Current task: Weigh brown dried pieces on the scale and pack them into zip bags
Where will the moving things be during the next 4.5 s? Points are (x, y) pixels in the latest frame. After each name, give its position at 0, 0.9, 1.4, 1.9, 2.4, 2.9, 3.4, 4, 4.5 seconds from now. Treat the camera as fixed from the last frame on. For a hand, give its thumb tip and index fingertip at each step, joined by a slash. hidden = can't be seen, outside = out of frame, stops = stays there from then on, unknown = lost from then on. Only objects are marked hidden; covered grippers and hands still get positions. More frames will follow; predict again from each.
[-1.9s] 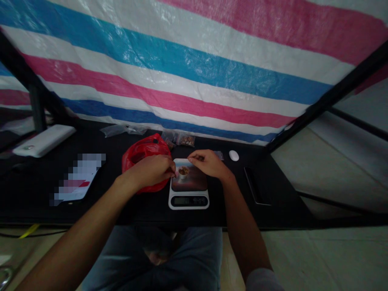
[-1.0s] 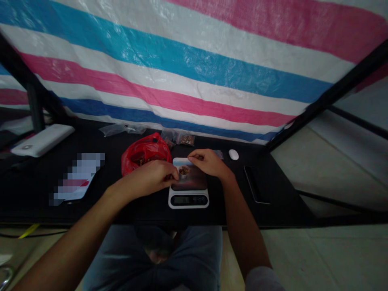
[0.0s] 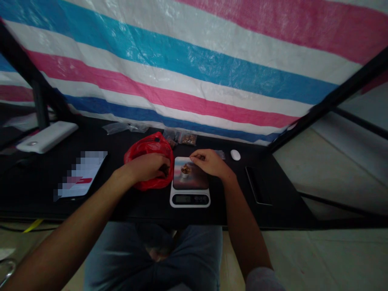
left hand: (161, 173)/(167, 173) (158, 164)/(162, 167) (175, 164)/(179, 167) (183, 168)/(188, 174) (181, 169)/(187, 172) (181, 168)/(188, 171) (183, 167)/(190, 170) (182, 162)/(190, 163) (170, 163)/(173, 163)
right hand: (191, 158)/(188, 162) (191, 158)/(189, 162) (191, 158)/(189, 161) (189, 167)/(190, 167) stops

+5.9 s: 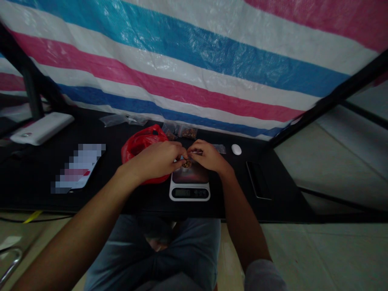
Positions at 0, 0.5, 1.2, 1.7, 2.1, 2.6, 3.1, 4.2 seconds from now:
left hand: (183, 160)/(186, 162) (176, 157)/(179, 159) (164, 165)/(168, 168) (160, 167)/(166, 168) (163, 169)/(169, 171) (163, 168)/(168, 170) (177, 158)/(179, 160) (179, 156)/(189, 156)

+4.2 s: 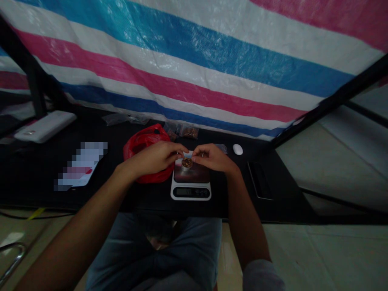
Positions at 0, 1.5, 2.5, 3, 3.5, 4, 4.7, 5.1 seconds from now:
small clear plastic cup: (187, 164) (187, 164) (186, 163) (186, 163) (186, 163) (186, 163) (186, 162) (188, 156)
small clear zip bag: (222, 148) (222, 148) (222, 148) (214, 147) (209, 131) (179, 139) (169, 148) (172, 151)
left hand: (181, 155)/(191, 156) (179, 156)/(185, 154) (178, 138)/(183, 138) (169, 136)/(175, 135) (170, 135)/(173, 130) (184, 152)/(187, 134) (166, 156)/(180, 145) (179, 161)/(181, 150)
right hand: (191, 158)/(192, 161) (194, 164)/(191, 163) (217, 146)/(213, 134) (218, 156)/(216, 143) (210, 142)/(215, 132) (185, 151)/(188, 133) (187, 169)/(185, 162) (188, 161)/(187, 153)

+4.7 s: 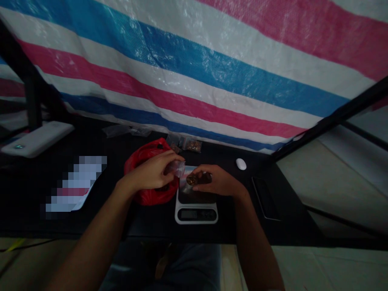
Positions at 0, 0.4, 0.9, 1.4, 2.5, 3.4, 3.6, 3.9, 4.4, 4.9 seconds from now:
small clear plastic cup: (192, 181) (194, 174) (196, 170) (199, 169) (202, 155) (195, 173) stops
small clear zip bag: (177, 168) (180, 171) (182, 170) (183, 169) (183, 160) (188, 153) (183, 152) stops
left hand: (171, 174)/(185, 162) (185, 180)/(187, 167) (191, 181)/(190, 167) (192, 180)/(192, 164) (190, 165)/(191, 149) (185, 156)/(194, 142) (175, 154)/(182, 150) (152, 189)/(160, 179) (156, 176)/(162, 177) (179, 168)/(186, 171)
right hand: (193, 190)/(191, 180) (195, 181)/(193, 171) (194, 177)/(192, 167) (195, 174)/(192, 163) (200, 163)/(203, 148) (193, 168)/(192, 164) (196, 164)/(194, 164) (197, 163)/(195, 166) stops

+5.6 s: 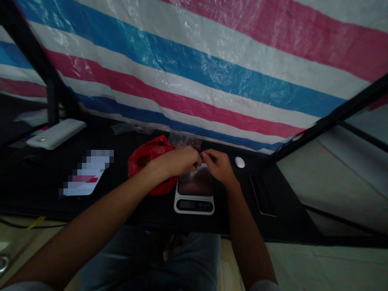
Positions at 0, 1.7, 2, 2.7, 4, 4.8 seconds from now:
left hand: (195, 168)/(197, 172) (157, 134)/(157, 133) unknown

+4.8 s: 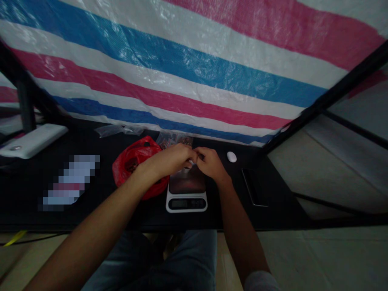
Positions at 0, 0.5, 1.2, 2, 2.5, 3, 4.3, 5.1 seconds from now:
left hand: (189, 164)/(193, 168) (156, 172)/(160, 171) (157, 166)/(162, 169) (186, 166)/(193, 167) (176, 171)/(176, 172) (175, 165)/(179, 167) (158, 168)/(163, 169) (186, 166)/(191, 167)

